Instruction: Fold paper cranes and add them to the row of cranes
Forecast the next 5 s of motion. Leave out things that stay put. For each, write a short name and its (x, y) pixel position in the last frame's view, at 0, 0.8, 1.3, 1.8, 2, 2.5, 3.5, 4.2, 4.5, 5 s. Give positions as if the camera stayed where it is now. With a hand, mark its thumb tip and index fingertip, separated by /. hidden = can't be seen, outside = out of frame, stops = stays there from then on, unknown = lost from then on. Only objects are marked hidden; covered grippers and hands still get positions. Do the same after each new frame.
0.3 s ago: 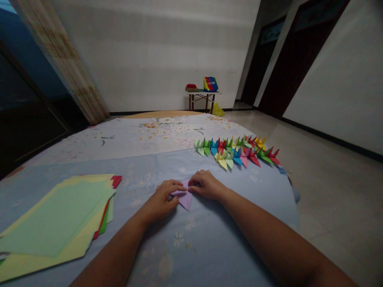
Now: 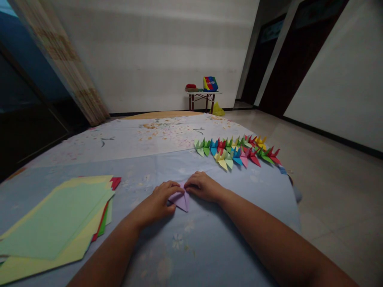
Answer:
left hand: (172, 207)/(185, 195) (174, 196)/(178, 195) (179, 194)/(180, 193) (179, 193)/(179, 193) (178, 192)/(180, 188) (175, 212)/(183, 202) (171, 218)/(185, 204) (171, 220)/(187, 204) (170, 220)/(187, 204) (170, 219)/(185, 200)
right hand: (187, 191)/(184, 190) (185, 204)/(184, 192) (185, 202)/(184, 192) (185, 208)/(184, 192) (185, 208)/(184, 192) (185, 207)/(183, 191) (189, 197)/(184, 191) stops

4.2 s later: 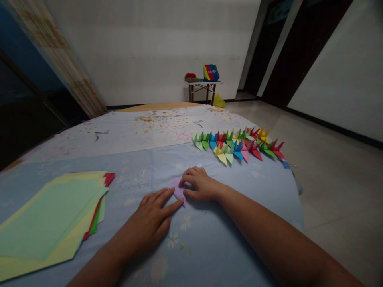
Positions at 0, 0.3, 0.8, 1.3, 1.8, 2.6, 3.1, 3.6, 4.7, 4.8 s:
left hand: (166, 217)/(184, 202) (165, 218)/(184, 202) (165, 217)/(181, 197) (166, 218)/(182, 198) (170, 222)/(182, 199) (166, 225)/(184, 205) (164, 230)/(184, 215) (171, 220)/(180, 198) stops

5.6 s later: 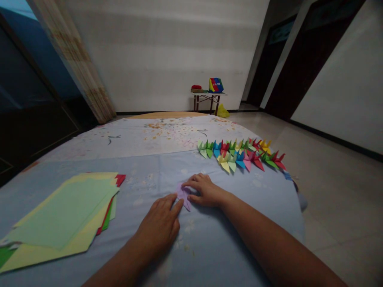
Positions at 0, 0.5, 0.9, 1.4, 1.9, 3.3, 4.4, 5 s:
left hand: (175, 218)/(184, 202) (176, 222)/(184, 202) (179, 214)/(183, 199) (174, 227)/(187, 210) (182, 201)/(186, 192) (181, 195)/(180, 185) (183, 186)/(184, 185) (182, 187)/(183, 184)
right hand: (189, 200)/(182, 188) (189, 200)/(182, 193) (189, 199)/(181, 193) (189, 200)/(182, 194) (190, 193)/(186, 186) (189, 190)/(187, 181) (186, 185)/(188, 184) (189, 189)/(186, 184)

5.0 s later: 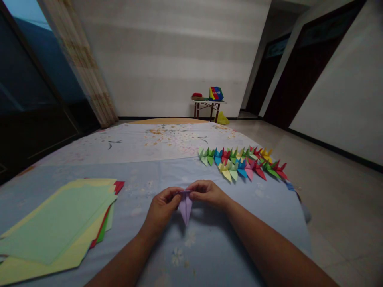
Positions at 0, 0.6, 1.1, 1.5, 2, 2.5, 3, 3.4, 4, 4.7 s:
left hand: (183, 196)/(184, 193) (181, 193)/(186, 193) (185, 196)/(185, 193) (187, 197)/(187, 194) (187, 196)/(187, 201) (186, 197)/(186, 203) (185, 196)/(184, 200) (184, 195)/(184, 200) (184, 194)/(184, 198) (189, 198)/(189, 194)
right hand: (190, 198)/(187, 193) (190, 195)/(187, 193) (190, 192)/(186, 188) (189, 194)/(189, 197) (189, 194)/(189, 199) (187, 196)/(187, 200) (190, 194)/(190, 198) (190, 192)/(190, 196) stops

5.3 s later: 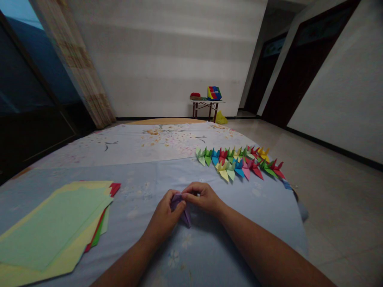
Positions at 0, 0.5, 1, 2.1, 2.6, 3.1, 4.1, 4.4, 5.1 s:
purple origami paper: (183, 206) (183, 208) (182, 205) (176, 199) (174, 200) (177, 198) (176, 203) (180, 198) (179, 203)
left hand: (185, 202)/(184, 200) (182, 200)/(183, 201) (179, 197)/(180, 190) (170, 191)/(172, 187) (171, 190)/(173, 190) (170, 188)/(175, 192) (176, 194)/(178, 193) (179, 200)/(179, 193) (179, 196)/(178, 196)
right hand: (183, 196)/(182, 197) (183, 194)/(182, 195) (181, 198)/(183, 191) (186, 197)/(182, 195) (185, 197)/(181, 196) (187, 199)/(186, 198) (185, 197)/(189, 198) (188, 188)/(190, 192) (185, 194)/(183, 193)

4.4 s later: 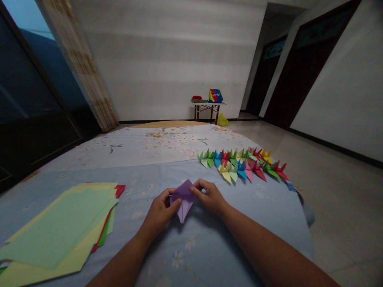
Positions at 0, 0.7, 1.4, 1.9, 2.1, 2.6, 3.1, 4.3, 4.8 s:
purple origami paper: (183, 199) (183, 204) (187, 208) (179, 203) (179, 205) (178, 206) (177, 207) (182, 200) (183, 196)
right hand: (191, 190)/(193, 193) (188, 195)/(186, 195) (191, 188)/(188, 192) (188, 196)/(187, 197) (186, 198)/(186, 200) (187, 199)/(186, 203) (185, 200)/(182, 197) (189, 192)/(190, 193) (189, 191)/(188, 190)

